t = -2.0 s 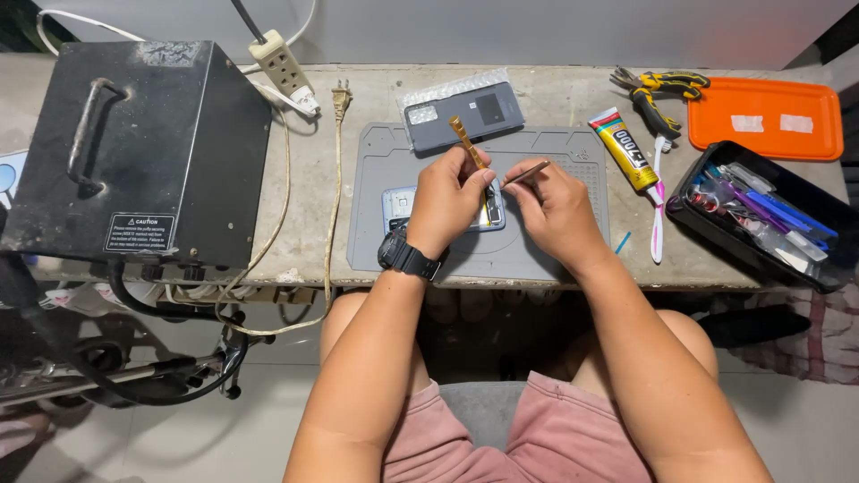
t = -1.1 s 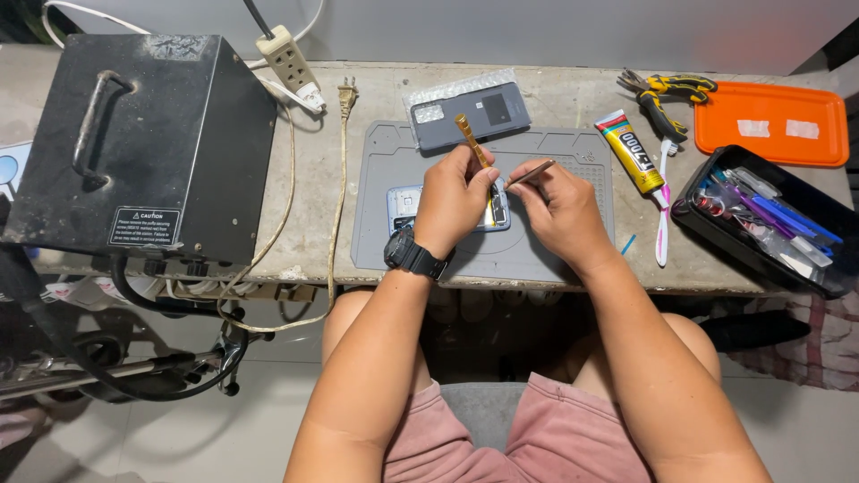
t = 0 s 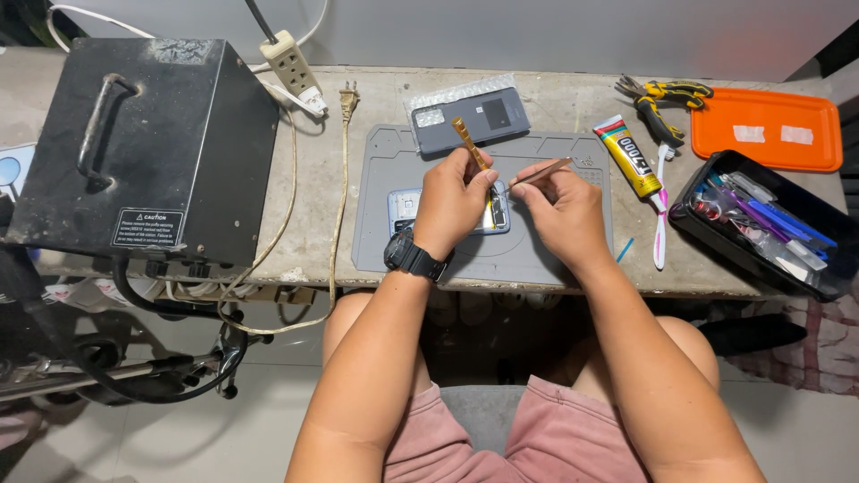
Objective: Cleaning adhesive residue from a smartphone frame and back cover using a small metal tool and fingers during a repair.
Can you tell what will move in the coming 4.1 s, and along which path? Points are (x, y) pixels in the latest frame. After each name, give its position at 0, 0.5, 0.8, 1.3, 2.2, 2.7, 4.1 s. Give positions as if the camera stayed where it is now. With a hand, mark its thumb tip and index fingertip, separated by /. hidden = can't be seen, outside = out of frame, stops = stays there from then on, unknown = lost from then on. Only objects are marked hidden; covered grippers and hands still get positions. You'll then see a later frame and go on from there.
gold precision screwdriver: (472, 150) (471, 150) (471, 154) (471, 153) (481, 149) (515, 153) (505, 149)
metal tweezers: (541, 173) (636, 139) (623, 146) (624, 148) (530, 181) (521, 184) hidden
left hand: (490, 170)/(489, 164) (489, 171)/(486, 164) (486, 172)/(485, 166) (488, 172)/(486, 167) (491, 169)/(495, 155) (508, 175)/(517, 158) (514, 172)/(509, 173)
right hand: (521, 186)/(518, 177) (609, 149)/(611, 142) (606, 152)/(611, 142) (607, 152)/(613, 145) (548, 186)/(551, 181) (515, 159)/(523, 116) (497, 154)/(495, 125)

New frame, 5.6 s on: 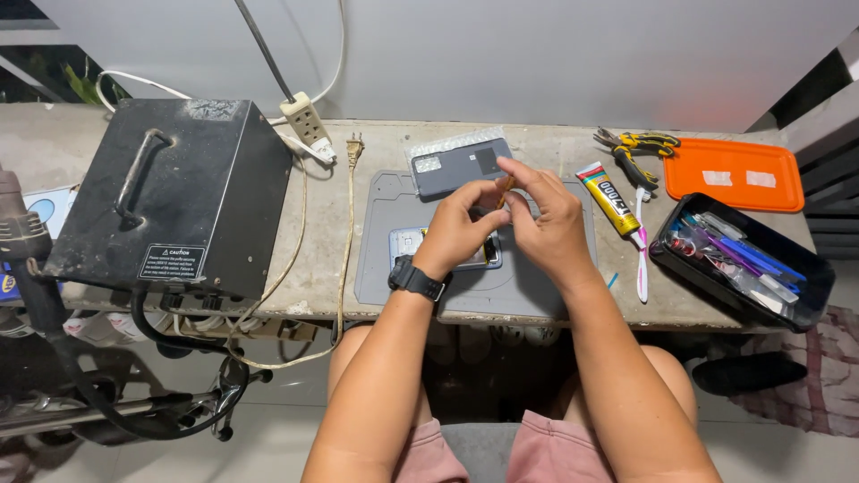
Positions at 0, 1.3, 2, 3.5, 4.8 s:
gold precision screwdriver: (505, 192) (466, 191) (460, 190) (435, 183) (436, 184)
metal tweezers: hidden (519, 220) (547, 206) (525, 205) (521, 207)
left hand: (513, 212)/(506, 191) (499, 198)/(468, 202) (493, 199)/(470, 198) (462, 175)/(459, 187) (465, 176)/(461, 187)
right hand: (507, 191)/(498, 162) (533, 232)/(524, 212) (529, 220)/(526, 210) (507, 217)/(510, 207) (507, 216)/(509, 209)

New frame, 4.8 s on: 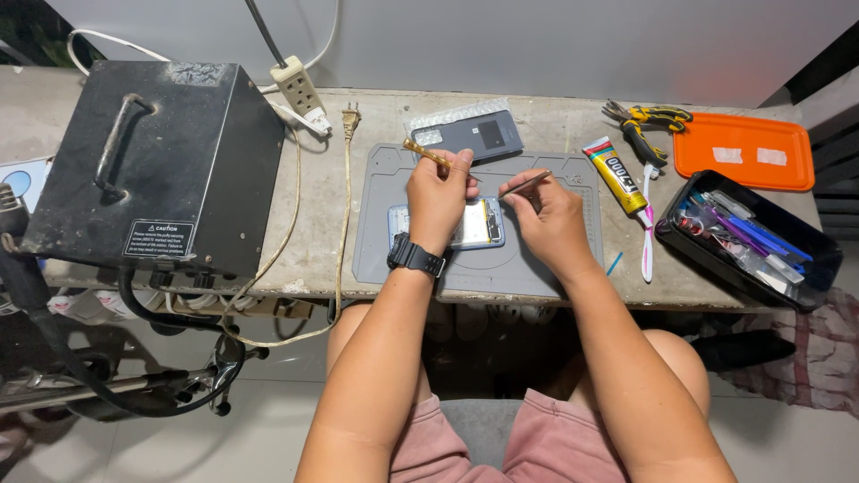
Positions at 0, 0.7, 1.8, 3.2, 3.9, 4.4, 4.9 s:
gold precision screwdriver: (436, 158) (437, 159) (448, 158) (527, 203) (519, 221) stops
metal tweezers: (525, 184) (561, 168) (557, 191) (546, 196) stops
blue smartphone with open back: (447, 225) (447, 225) (447, 225) (443, 224) (445, 234) (445, 225) (453, 186)
left hand: (467, 151)/(462, 162) (467, 150)/(463, 162) (475, 159)/(462, 151) (413, 256)/(408, 198) (420, 251)/(407, 223) (420, 234)/(405, 214) (438, 186)/(395, 162)
right hand: (510, 193)/(512, 186) (535, 179)/(544, 169) (567, 201)/(561, 189) (552, 213)/(543, 202) (491, 233)/(482, 217) (491, 221)/(486, 209) (494, 216)/(498, 202)

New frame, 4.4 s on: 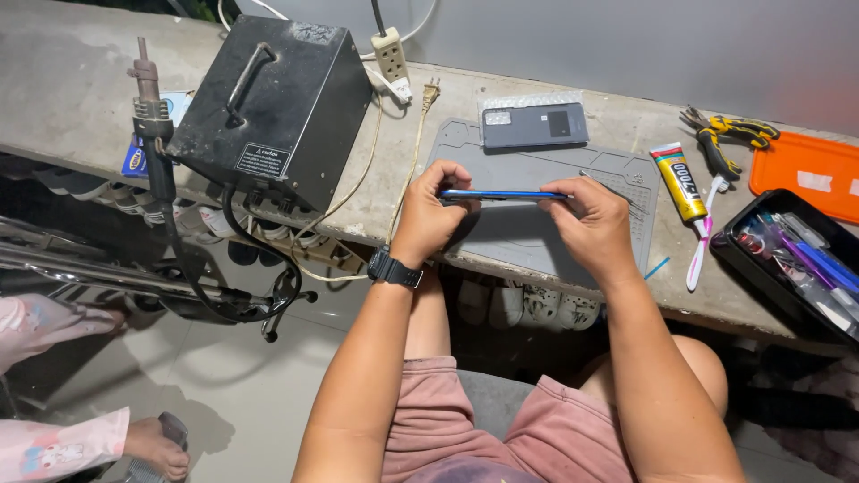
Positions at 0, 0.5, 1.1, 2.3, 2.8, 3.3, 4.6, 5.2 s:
metal tweezers: (600, 184) (600, 184) (600, 184) (602, 187) (694, 173) outside (804, 290) (816, 283)
blue smartphone with open back: (501, 196) (515, 161) (547, 184) (489, 197) (478, 201) stops
black plastic box of tools: (797, 263) (797, 263) (797, 263) (797, 263) (797, 263) (814, 267) (813, 276) (813, 274)
left hand: (476, 202)/(466, 180) (501, 159)/(466, 134) (551, 188)/(533, 156) (482, 227)/(500, 178) (551, 221)/(565, 194) (731, 269)/(762, 246) (724, 281)/(726, 275) (727, 282)/(729, 274)
right hand: (545, 201)/(542, 187) (549, 196)/(556, 183) (542, 243)/(557, 228) (606, 195)/(605, 181) (692, 179)/(698, 159) outside (801, 286)/(807, 284) (819, 279)/(827, 279)

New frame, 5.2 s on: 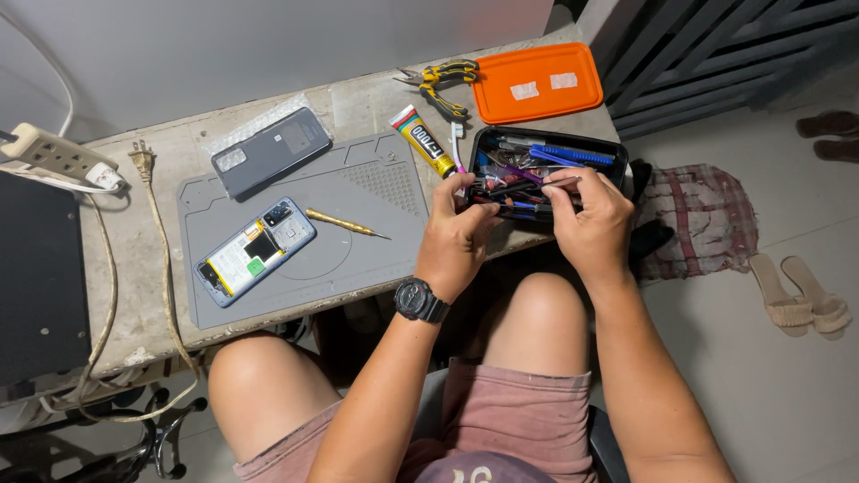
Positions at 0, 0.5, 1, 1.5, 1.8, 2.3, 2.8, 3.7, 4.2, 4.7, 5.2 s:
metal tweezers: (548, 185) (558, 185) (594, 174) (583, 178) (593, 171) (527, 190) (550, 160) (545, 179) (560, 166) (567, 167) (545, 171)
right hand: (549, 181)/(551, 179) (551, 184)/(555, 180) (580, 177)/(589, 168) (576, 179)/(584, 170) (575, 178)/(583, 165) (525, 192)/(524, 183) (537, 162)/(538, 155) (535, 182)/(537, 174) (552, 164)/(555, 159) (560, 165)/(564, 160) (538, 169)/(538, 163)

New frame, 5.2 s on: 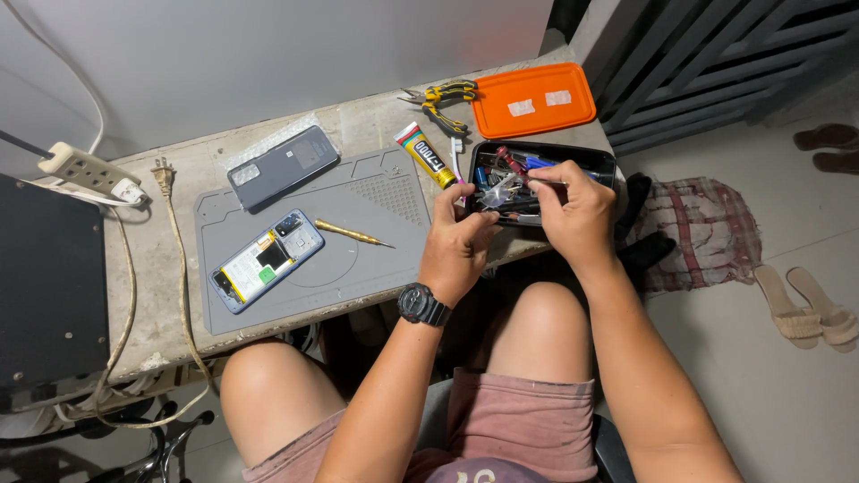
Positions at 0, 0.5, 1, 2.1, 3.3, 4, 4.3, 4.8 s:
metal tweezers: (541, 181) (541, 177) (549, 178) (554, 149) (540, 148) (553, 126) (555, 125) (481, 192)
small metal SIM ejector pin: hidden hidden hidden hidden hidden (504, 156) (499, 155) (346, 175)
left hand: (495, 224)/(494, 217) (496, 223)/(495, 215) (496, 223)/(495, 216) (491, 220)/(496, 211) (491, 221)/(496, 214) (497, 223)/(498, 206) (504, 175)/(491, 157) (364, 184)/(369, 186)
right hand: (534, 179)/(533, 173) (537, 177)/(538, 168) (541, 180)/(544, 174) (542, 154)/(546, 145) (529, 162)/(532, 149) (538, 133)/(546, 123) (538, 133)/(547, 122) (466, 194)/(472, 185)

